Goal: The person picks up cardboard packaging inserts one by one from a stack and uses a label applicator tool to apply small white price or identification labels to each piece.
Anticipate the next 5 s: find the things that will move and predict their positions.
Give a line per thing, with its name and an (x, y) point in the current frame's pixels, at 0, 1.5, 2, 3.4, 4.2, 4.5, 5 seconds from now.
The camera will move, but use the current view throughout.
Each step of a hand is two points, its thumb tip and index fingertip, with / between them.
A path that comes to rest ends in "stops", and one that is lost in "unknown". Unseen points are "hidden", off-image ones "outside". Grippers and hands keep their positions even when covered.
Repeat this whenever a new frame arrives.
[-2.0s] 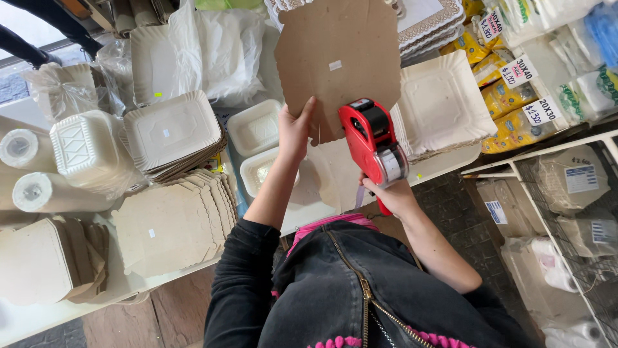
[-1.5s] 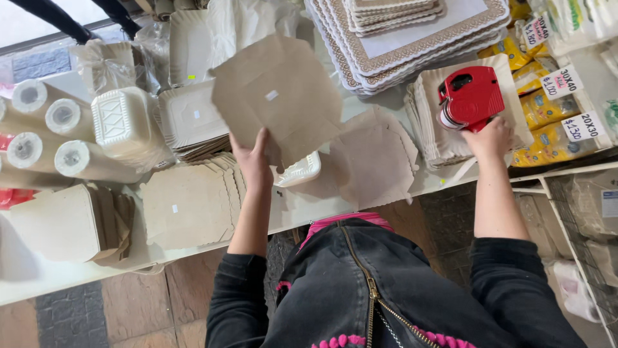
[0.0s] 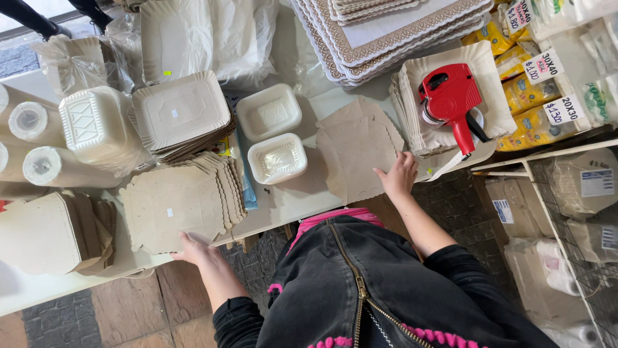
red label gun: (451, 98) (451, 98) (451, 98) (446, 87) (375, 100) (370, 98) (393, 127)
brown cardboard insert: (359, 150) (359, 132) (355, 127) (311, 97) (344, 62) (353, 63) (349, 68)
left hand: (179, 233)/(167, 257) (321, 158)/(312, 142) (317, 152)/(313, 155) (294, 135)/(289, 128) (328, 106)/(323, 100) (334, 109)/(331, 103) (328, 109)/(326, 104)
right hand: (376, 170)/(399, 153) (407, 138)/(414, 138) (399, 141)/(407, 141) (440, 129)/(460, 117) (358, 147)/(363, 138) (358, 140)/(365, 130) (375, 169)/(382, 164)

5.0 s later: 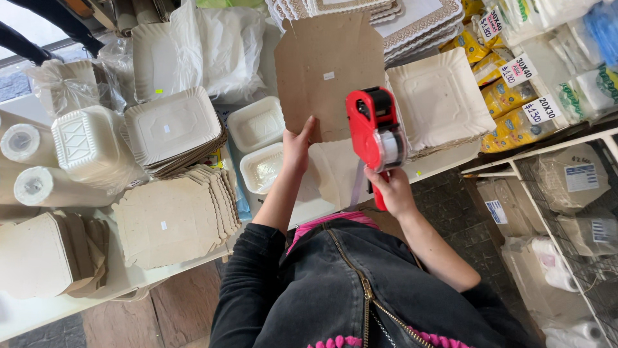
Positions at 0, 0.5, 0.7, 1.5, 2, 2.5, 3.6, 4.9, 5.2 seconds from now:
red label gun: (376, 131) (434, 94) (431, 100) (431, 105) (431, 105) (431, 105) (433, 101) (359, 128) (356, 122)
brown cardboard insert: (330, 77) (276, 125) (245, 149) (177, 238) (172, 226) (172, 224) (175, 219) stops
brown cardboard insert: (338, 174) (338, 174) (338, 174) (338, 174) (338, 174) (340, 156) (347, 102) (335, 92) (341, 95)
left hand: (314, 117)/(312, 114) (270, 162)/(264, 156) (247, 190)/(237, 183) (198, 260)/(193, 276) (194, 255)/(191, 266) (184, 244)/(176, 270) (316, 137)/(312, 138) (314, 122)/(310, 131) (317, 125)/(314, 135)
right hand: (361, 172)/(368, 167) (430, 128)/(451, 117) (430, 133)/(452, 119) (391, 160)/(397, 145) (375, 187)/(389, 174) (377, 185)/(389, 186) (430, 136)/(444, 127) (338, 161)/(346, 155) (337, 158)/(345, 149)

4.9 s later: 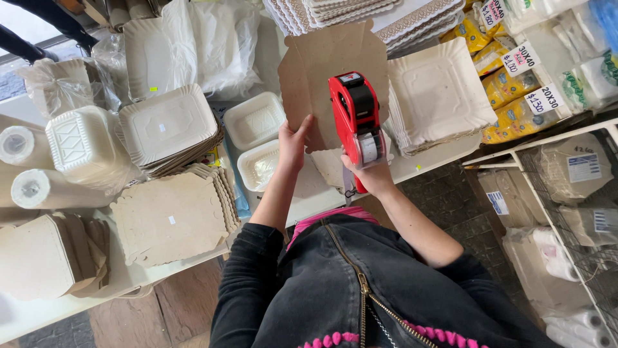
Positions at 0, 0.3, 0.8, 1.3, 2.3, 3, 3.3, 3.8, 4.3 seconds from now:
red label gun: (357, 121) (354, 115) (373, 147) (438, 90) (434, 87) stops
brown cardboard insert: (330, 85) (337, 88) (340, 83) (267, 118) (172, 220) stops
brown cardboard insert: (330, 168) (330, 168) (330, 168) (330, 168) (330, 168) (333, 134) (358, 70) (348, 72) (322, 80)
left hand: (311, 115)/(308, 124) (314, 119)/(311, 128) (314, 115)/(311, 124) (255, 147)/(250, 147) (196, 241)/(186, 263) (197, 214)/(158, 233) (299, 147)/(250, 123) (312, 99)/(311, 100) (299, 100)/(298, 102)
right hand: (336, 155)/(344, 149) (335, 152)/(343, 143) (346, 184)/(356, 173) (427, 131)/(443, 116) (362, 153)/(369, 132) (374, 130)/(381, 124) (399, 95)/(409, 86) (421, 114)/(453, 99) (438, 121)/(461, 109)

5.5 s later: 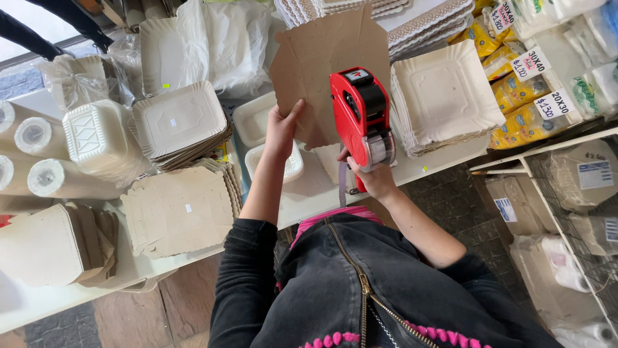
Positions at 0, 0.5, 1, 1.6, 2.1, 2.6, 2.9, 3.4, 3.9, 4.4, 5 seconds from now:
red label gun: (362, 120) (356, 117) (400, 129) (436, 93) stops
brown cardboard insert: (328, 75) (328, 81) (328, 83) (329, 118) (352, 117) (285, 114) (177, 206) (181, 212) stops
brown cardboard insert: (333, 162) (333, 162) (333, 162) (333, 162) (333, 162) (333, 162) (333, 162) (333, 162) (346, 145) (355, 76) (333, 87)
left hand: (305, 98)/(304, 103) (317, 103)/(317, 106) (303, 104)/(303, 106) (304, 137)/(304, 139) (326, 138)/(325, 141) (271, 145)/(267, 145) (187, 225)/(175, 240) (203, 227)/(181, 258) (197, 240)/(198, 242) (248, 157)/(195, 150) (302, 110)/(300, 112)
right hand: (347, 162)/(341, 161) (344, 154)/(348, 159) (381, 163)/(375, 164) (436, 126)/(459, 115) (335, 153)/(353, 112) (380, 139)/(395, 107) (406, 156)/(421, 139) (368, 154)/(393, 136) (375, 153)/(391, 139) (393, 120)/(406, 114) (428, 119)/(464, 110)

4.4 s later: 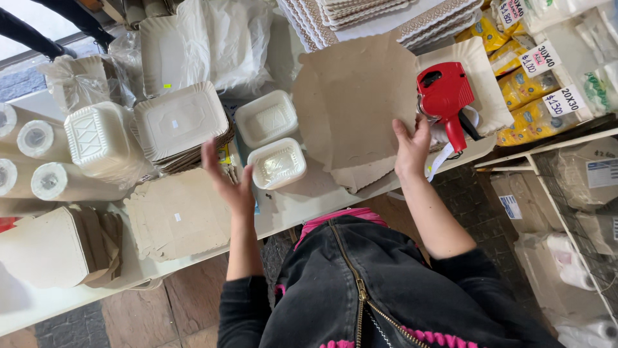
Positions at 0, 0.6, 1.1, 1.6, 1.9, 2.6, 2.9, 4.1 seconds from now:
red label gun: (445, 94) (443, 92) (442, 98) (390, 122) (382, 124) (383, 147) (452, 96) (442, 89)
brown cardboard insert: (355, 102) (334, 95) (343, 90) (341, 93) (339, 95) (365, 79) (313, 98) (177, 218)
left hand: (247, 160)/(193, 153) (302, 109)/(300, 112) (313, 96)/(309, 98) (315, 98)/(312, 99) (317, 101)/(314, 103) (332, 104)/(330, 105) (294, 119)/(289, 118) (189, 238)/(169, 264)
right hand: (395, 118)/(409, 112) (432, 116)/(469, 107) (439, 134)/(466, 115) (366, 156)/(366, 163) (352, 157)/(355, 159) (361, 175)/(377, 157) (433, 126)/(458, 118) (372, 153)/(392, 135)

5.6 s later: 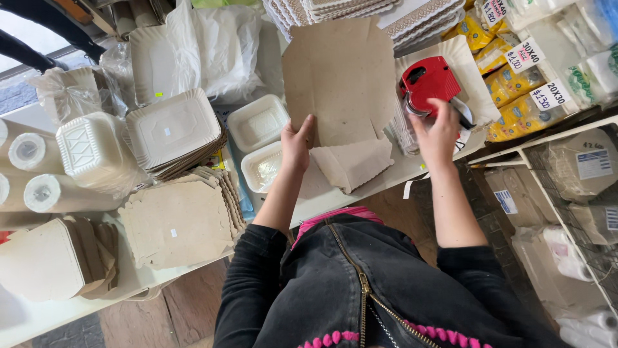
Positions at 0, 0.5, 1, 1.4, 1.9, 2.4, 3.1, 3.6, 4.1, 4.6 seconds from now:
red label gun: (430, 86) (429, 88) (394, 110) (362, 117) (361, 120) (366, 125) (401, 135) (431, 90) stops
brown cardboard insert: (338, 82) (331, 82) (319, 82) (319, 83) (321, 80) (348, 75) (328, 75) (279, 130) (163, 238) (176, 224)
left hand: (317, 114)/(314, 120) (310, 112)/(308, 118) (303, 113)/(300, 125) (305, 114)/(304, 125) (311, 117)/(309, 129) (323, 120)/(317, 122) (306, 117)/(303, 115) (264, 165)/(246, 152) (180, 265)/(176, 280) (191, 248)/(175, 269)
right hand: (408, 115)/(425, 103) (437, 125)/(458, 109) (369, 155)/(370, 145) (338, 168)/(337, 154) (342, 164)/(352, 168) (346, 173)/(352, 158) (384, 180)/(392, 149) (436, 125)/(458, 110) (377, 158)/(379, 139) (361, 156)/(385, 135)

